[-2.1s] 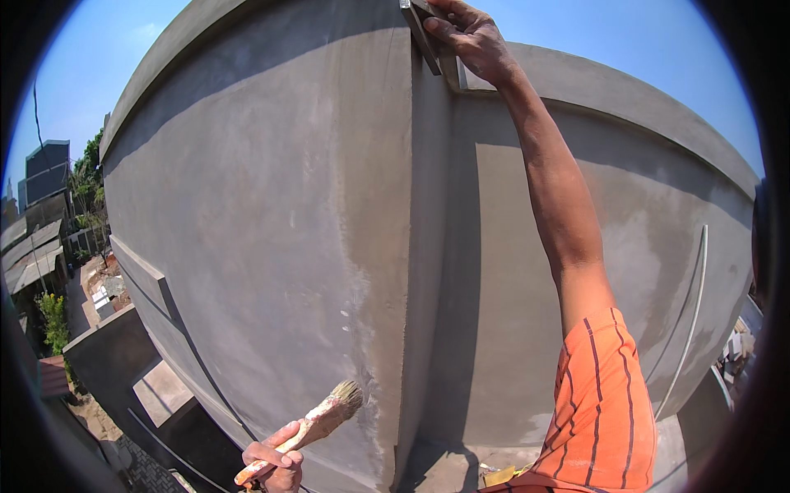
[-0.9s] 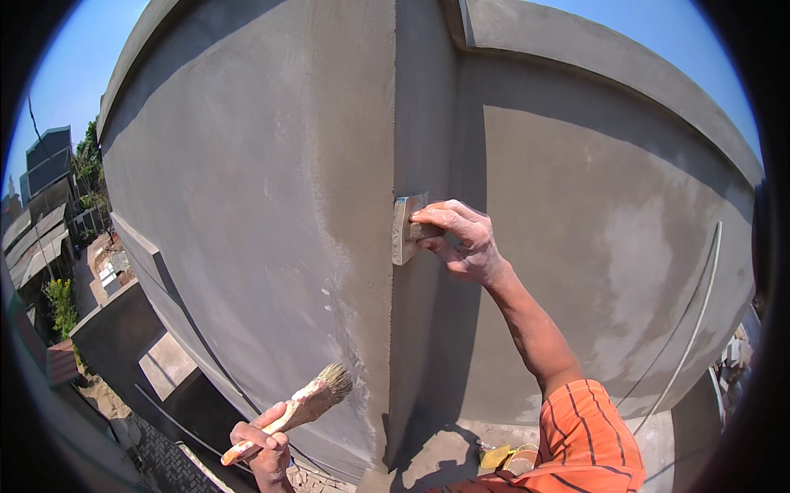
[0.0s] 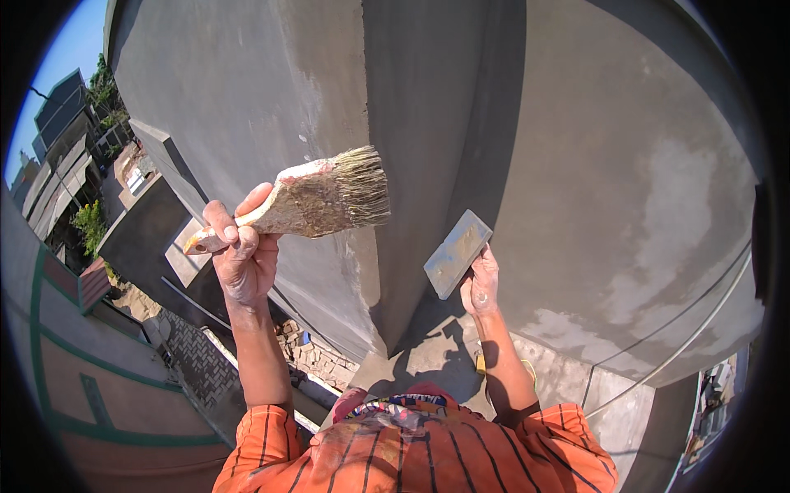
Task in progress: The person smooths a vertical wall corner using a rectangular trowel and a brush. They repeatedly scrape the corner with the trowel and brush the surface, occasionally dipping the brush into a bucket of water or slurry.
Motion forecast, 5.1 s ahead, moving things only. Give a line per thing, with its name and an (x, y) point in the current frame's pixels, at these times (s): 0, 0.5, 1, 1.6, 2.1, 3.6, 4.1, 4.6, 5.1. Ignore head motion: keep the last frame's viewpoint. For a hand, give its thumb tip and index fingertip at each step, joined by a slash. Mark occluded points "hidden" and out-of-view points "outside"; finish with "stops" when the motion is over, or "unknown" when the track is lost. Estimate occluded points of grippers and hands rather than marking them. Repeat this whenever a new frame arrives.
rectangular plastering trowel: (458, 254) (490, 251) (404, 149) (447, 315) (449, 357) (311, 154) (345, 152) (379, 151) (670, 318)
paintbrush with orange-tipped handle: (300, 205) (373, 309) (340, 324) (347, 316) (343, 245) (380, 347) (388, 366) (390, 364) (420, 376)
left hand: (241, 238)/(227, 235) (330, 318)/(314, 307) (307, 331)/(296, 324) (320, 319)/(308, 307) (331, 257)/(336, 257) (376, 365)/(386, 350) (386, 379)/(394, 373) (382, 379)/(391, 373) (418, 372)/(422, 369)
right hand: (473, 250)/(468, 234) (512, 249)/(490, 229) (401, 156)/(421, 130) (457, 314)/(448, 302) (459, 355)/(451, 348) (363, 161)/(331, 143) (344, 89)/(314, 76) (396, 171)/(364, 156) (688, 301)/(703, 277)

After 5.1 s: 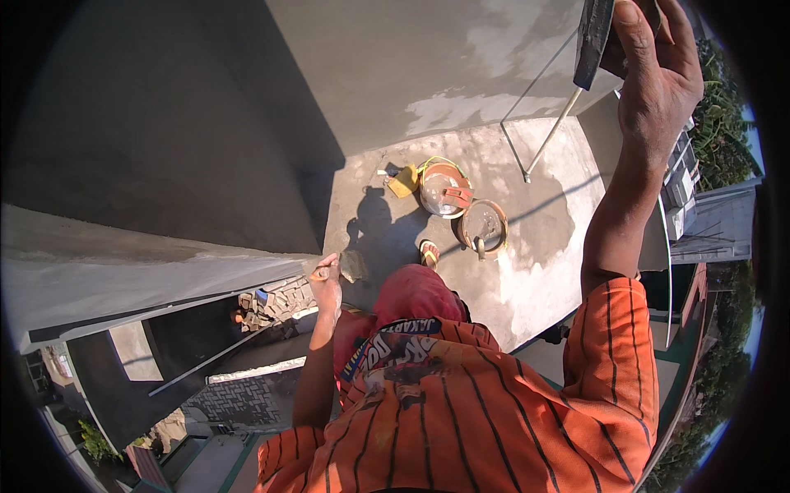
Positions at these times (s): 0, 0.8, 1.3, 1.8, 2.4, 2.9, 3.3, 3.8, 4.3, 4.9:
rectangular plastering trowel: (599, 39) (499, 376) (503, 293) (427, 243) (396, 231) (173, 242) (29, 217) hidden hidden hidden
paintbrush with orange-tipped handle: (342, 265) (431, 194) (427, 191) (231, 332) hidden (111, 355) (205, 371) (220, 368) (224, 359) (225, 349)
left hand: (336, 263)/(337, 257) (433, 195)/(433, 195) (423, 194)/(421, 193) (248, 337)/(230, 329) unknown
right hand: (620, 11)/outside (505, 373)/(508, 374) (505, 290)/(507, 288) (432, 244)/(431, 234) (397, 232)/(401, 221) (227, 243)/(176, 243) (49, 224)/(35, 227) unknown

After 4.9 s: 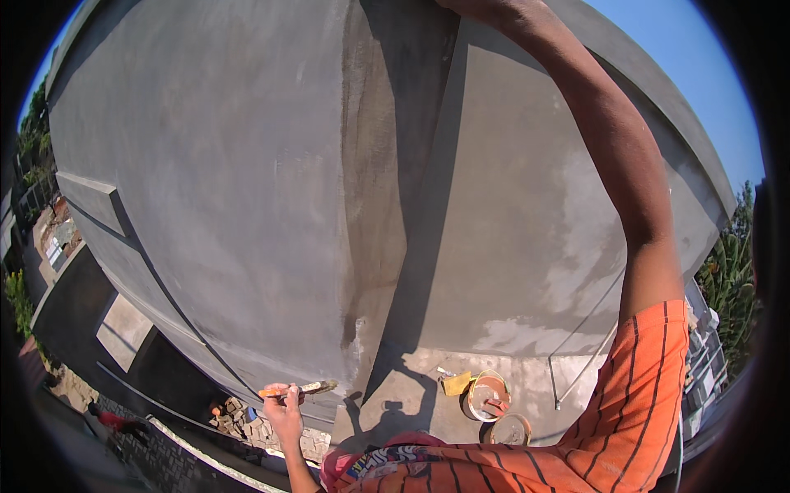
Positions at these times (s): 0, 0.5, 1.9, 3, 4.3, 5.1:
rectangular plastering trowel: (387, 150) (400, 182) (372, 287) (362, 169) (383, 216) outside
paintbrush with orange-tipped handle: (302, 389) (298, 401) (303, 406) (313, 405) (321, 400) hidden
left hand: (294, 386)/(288, 387) (289, 399)/(282, 398) (294, 404)/(287, 403) (303, 404)/(297, 402) (314, 393)/(307, 392) unknown
right hand: outside (422, 182)/(402, 168) (377, 299)/(365, 291) (385, 176)/(365, 164) (401, 212)/(394, 202) outside

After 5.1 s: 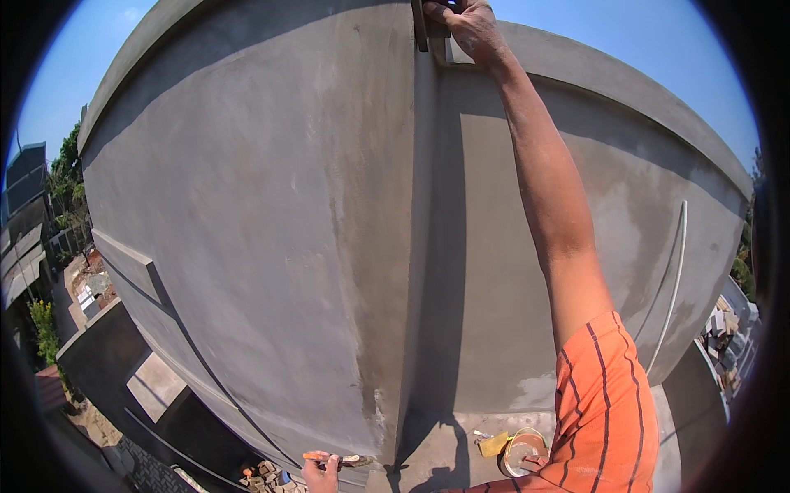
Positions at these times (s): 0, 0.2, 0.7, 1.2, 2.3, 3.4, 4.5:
rectangular plastering trowel: (422, 22) (417, 171) outside (395, 115) outside outside (445, 113)
right hand: (429, 17)/outside (430, 180)/(425, 152) outside (414, 119)/(391, 95) (416, 1)/outside outside (452, 96)/(452, 78)

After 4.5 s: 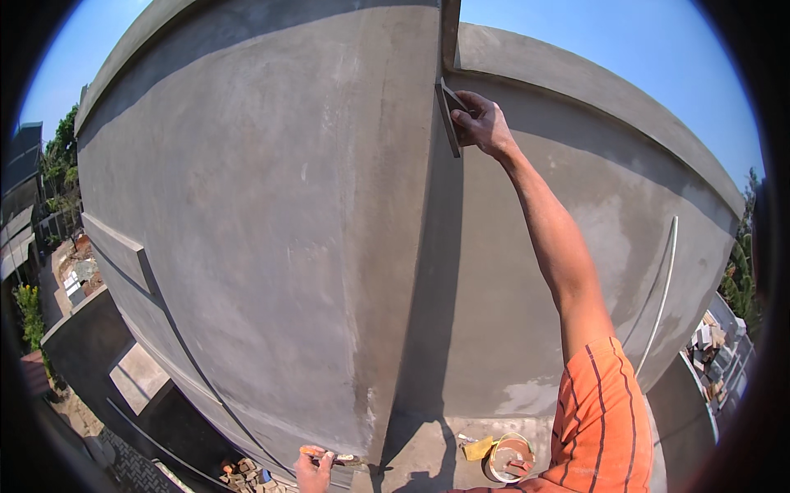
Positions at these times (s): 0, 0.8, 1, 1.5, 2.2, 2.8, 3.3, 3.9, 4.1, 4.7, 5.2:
rectangular plastering trowel: (451, 117) (406, 93) outside outside outside (445, 14) (452, 16) (405, 75) (409, 113) (469, 2) (414, 290)
right hand: (459, 101)/(460, 83) (424, 81)/(401, 66) outside outside outside (443, 4)/outside (449, 1)/outside (421, 108)/(390, 101) (424, 153)/(400, 140) outside (424, 277)/(425, 266)

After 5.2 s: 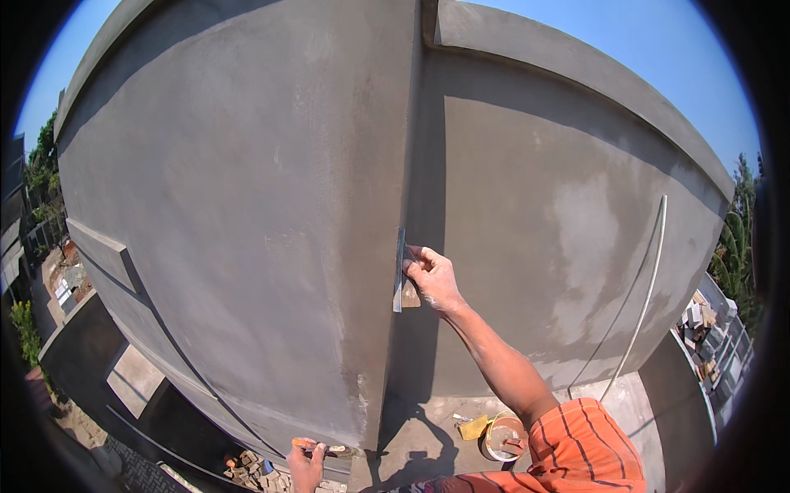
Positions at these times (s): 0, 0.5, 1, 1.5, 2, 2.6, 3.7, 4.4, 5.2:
rectangular plastering trowel: (402, 271) (406, 246) (442, 280) (338, 174) (389, 348) (464, 291) (416, 222) (397, 313) (375, 226)
paintbrush with orange-tipped handle: (328, 449) (348, 454) (356, 434) (354, 452) (352, 451) (341, 435) (344, 445) stops
left hand: (324, 442)/(316, 440) (343, 451)/(336, 450) (352, 433)/(345, 429) (356, 448)/(350, 446) (347, 449)/(340, 447) (326, 434)/(319, 427) (333, 443)/(326, 438) (336, 448)/(329, 443) (333, 451)/(324, 447)
right hand: (413, 258)/(414, 247) (411, 238)/(413, 225) (439, 303)/(444, 276) (396, 152)/(382, 139) (388, 356)/(380, 346) (468, 283)/(472, 250) (423, 217)/(421, 206) (405, 331)/(393, 317) (386, 214)/(371, 206)

